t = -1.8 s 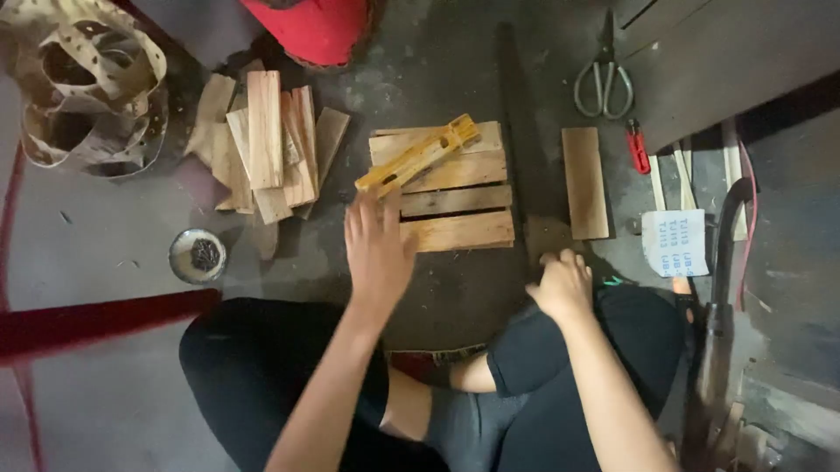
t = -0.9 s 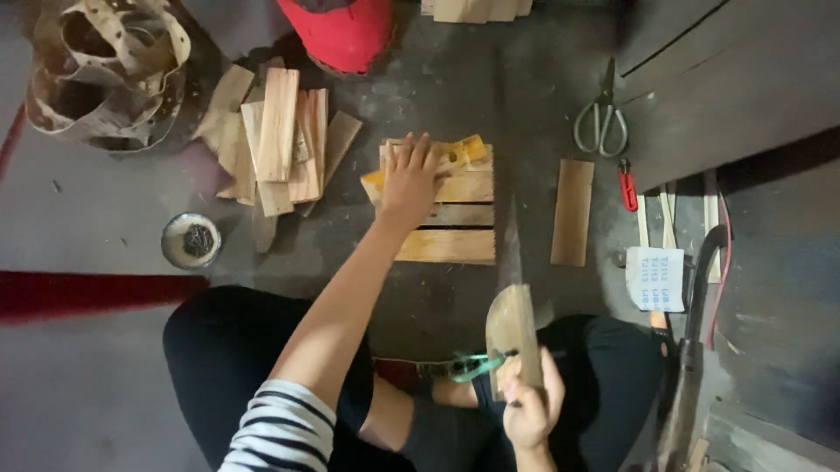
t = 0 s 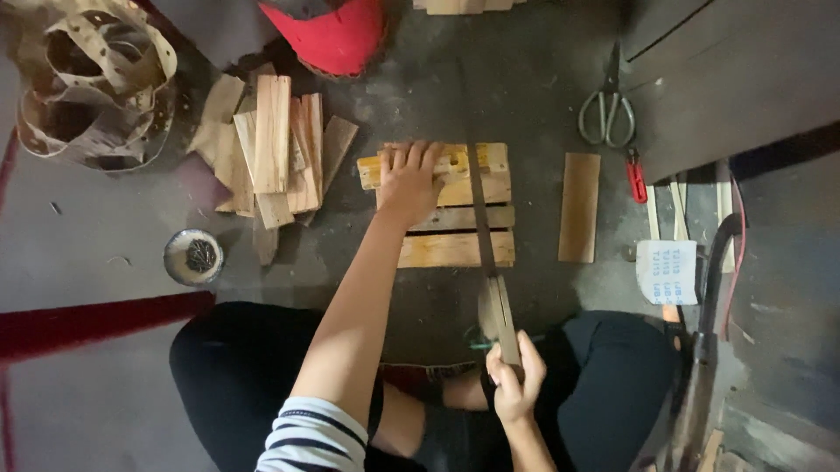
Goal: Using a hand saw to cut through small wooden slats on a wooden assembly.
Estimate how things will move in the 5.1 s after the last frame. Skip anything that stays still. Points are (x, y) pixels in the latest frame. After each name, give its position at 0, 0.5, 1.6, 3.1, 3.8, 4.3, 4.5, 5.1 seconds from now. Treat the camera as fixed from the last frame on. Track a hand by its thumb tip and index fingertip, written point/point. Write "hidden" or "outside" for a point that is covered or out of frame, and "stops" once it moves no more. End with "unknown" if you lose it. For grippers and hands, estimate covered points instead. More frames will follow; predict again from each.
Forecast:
hand saw with wooden handle: (484, 243) (485, 249) (483, 242) (490, 265) (494, 262) stops
left hand: (439, 179)/(435, 143) (442, 175)/(435, 142) (440, 175)/(435, 144) (440, 158)/(437, 149) stops
right hand: (500, 364)/(498, 364) (506, 378)/(498, 372) (499, 366)/(492, 353) (516, 387)/(512, 393) (515, 385)/(514, 396) (510, 377)/(508, 385) stops

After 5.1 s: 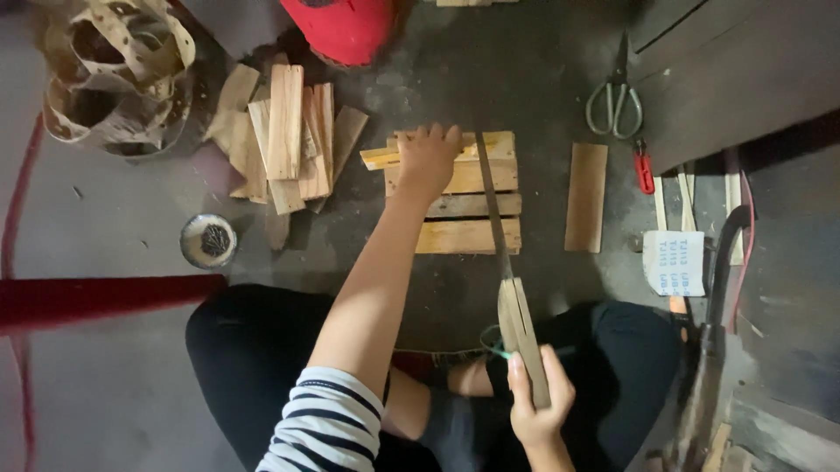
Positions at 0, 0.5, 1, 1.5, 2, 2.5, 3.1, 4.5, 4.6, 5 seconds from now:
hand saw with wooden handle: (500, 243) (500, 240) (541, 252) (510, 248) (503, 243) (498, 242) (496, 236) (549, 249) stops
left hand: (444, 150)/(447, 141) (449, 152)/(444, 142) (442, 159)/(449, 142) (457, 160)/(466, 129) (457, 162)/(455, 126) (462, 161)/(452, 128) (458, 162)/(448, 130) (453, 160)/(447, 129) (451, 164)/(450, 134) (449, 154)/(452, 132)
right hand: (516, 361)/(515, 368) (514, 355)/(513, 360) (554, 374)/(551, 387) (526, 361)/(523, 375) (516, 354)/(514, 367) (506, 349)/(505, 351) (503, 342)/(499, 352) (558, 366)/(544, 369) (556, 361)/(545, 372) (551, 361)/(540, 372)

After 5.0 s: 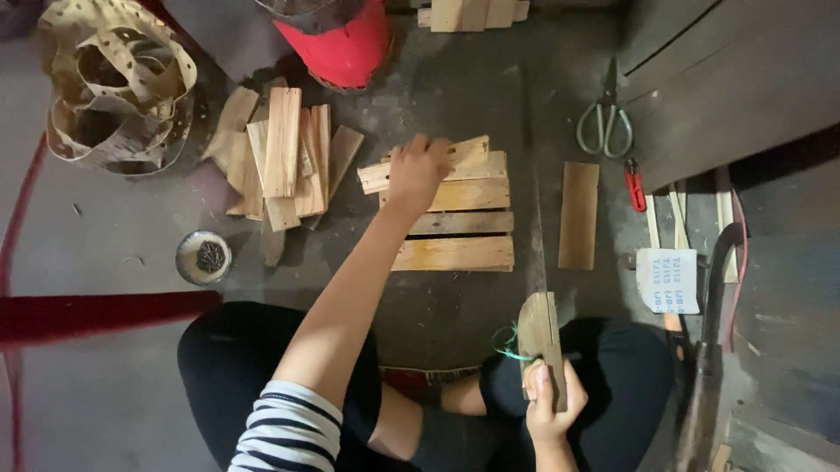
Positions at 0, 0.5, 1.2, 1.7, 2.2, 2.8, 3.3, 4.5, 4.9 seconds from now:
hand saw with wooden handle: (537, 260) (504, 267) (502, 272) (524, 283) (513, 275) (497, 258) (493, 258) (489, 237) (483, 223)
left hand: (443, 168)/(446, 146) (444, 164)/(448, 151) (456, 156)/(457, 147) (444, 169)/(453, 151) (450, 172)/(460, 143) (457, 167)/(443, 137) (454, 164)/(440, 136) (448, 175)/(439, 144) (452, 171)/(436, 142)
right hand: (542, 369)/(531, 381) (525, 388)/(513, 393) (520, 398)/(512, 392) (540, 410)/(530, 420) (533, 400)/(522, 402) (516, 372)/(505, 375) (507, 371)/(500, 371) (498, 337)/(495, 346) (486, 314)/(491, 317)

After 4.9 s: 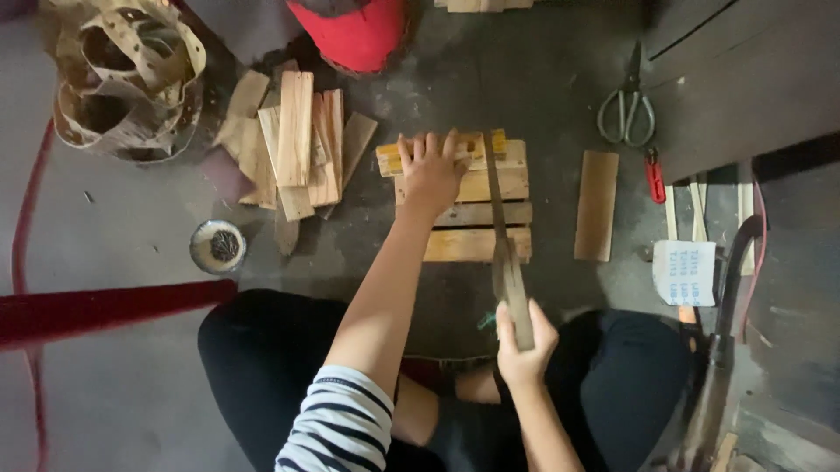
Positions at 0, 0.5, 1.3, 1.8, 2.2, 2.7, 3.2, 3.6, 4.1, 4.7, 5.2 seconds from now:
hand saw with wooden handle: (499, 216) (509, 243) (501, 241) (498, 234) (499, 243) (498, 230) (500, 230) (501, 220) (504, 246) (553, 245) (518, 252)
left hand: (465, 160)/(449, 130) (461, 156)/(454, 125) (460, 158)/(452, 127) (460, 157)/(451, 127) (461, 158)/(452, 128) (461, 160)/(452, 129) (461, 154)/(453, 132) (463, 152)/(455, 128) (462, 157)/(454, 126) (457, 162)/(460, 134) (455, 144)/(457, 129)
right hand: (501, 310)/(506, 313) (519, 353)/(515, 356) (503, 349)/(506, 342) (500, 338)/(504, 327) (502, 344)/(504, 350) (500, 328)/(500, 331) (500, 325)/(504, 353) (501, 306)/(504, 333) (506, 353)/(506, 351) (552, 360)/(548, 370) (535, 372)/(527, 374)

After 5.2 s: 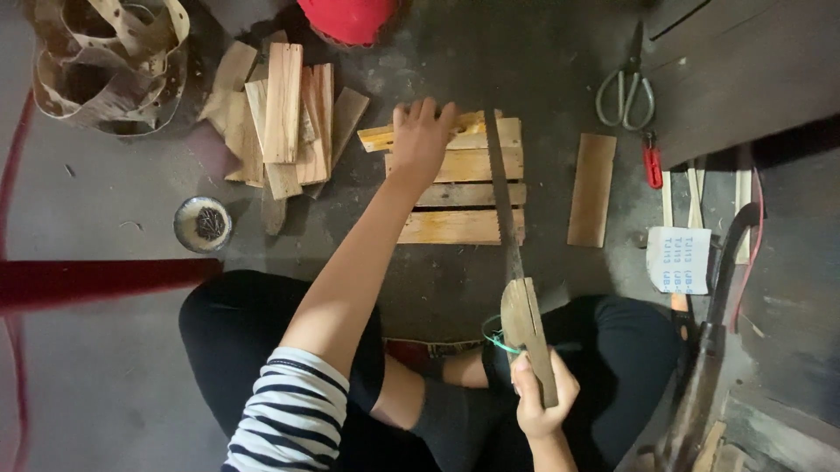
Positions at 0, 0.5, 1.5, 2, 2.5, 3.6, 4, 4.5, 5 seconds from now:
hand saw with wooden handle: (509, 243) (506, 245) (504, 243) (500, 241) (499, 239) (507, 251) (573, 227) (575, 237) (541, 236)
yellow slotted wooden slat: (429, 130) (428, 130) (434, 126) (435, 127) (434, 125) (434, 129) (432, 133) (394, 199) (440, 166)
left hand: (446, 130)/(449, 114) (444, 131)/(444, 121) (444, 130)/(448, 114) (449, 129)/(450, 116) (449, 127)/(449, 117) (449, 129)/(450, 119) (441, 137)/(447, 124) (423, 190)/(390, 170) (455, 174)/(461, 136)
right hand: (523, 365)/(516, 367) (520, 368)/(512, 372) (513, 362)/(508, 362) (508, 360)/(502, 359) (505, 359)/(504, 356) (518, 378)/(512, 375) (559, 332)/(559, 338) (559, 328)/(557, 357) (535, 330)/(542, 340)

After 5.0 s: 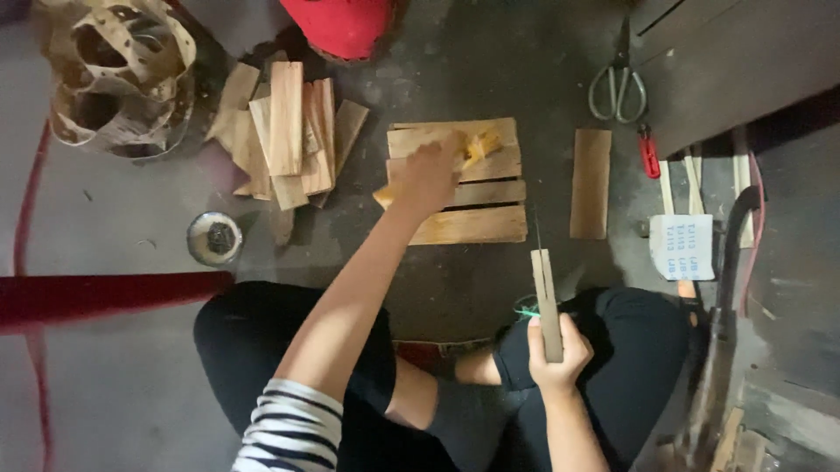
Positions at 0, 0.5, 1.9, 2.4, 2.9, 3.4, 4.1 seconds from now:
hand saw with wooden handle: (538, 229) (540, 235) (526, 236) (516, 238) (510, 237) (509, 243) (512, 247)
yellow slotted wooden slat: (438, 168) (434, 139) (425, 131) stops
left hand: (453, 174)/(457, 138) (447, 147)/(461, 110) (439, 129)/(436, 114) stops
right hand: (536, 320)/(543, 330) (539, 327)/(542, 334) (542, 353)/(537, 359) (541, 361)/(534, 362) (540, 361)/(530, 352) (535, 371)/(533, 362) (534, 373)/(536, 364)

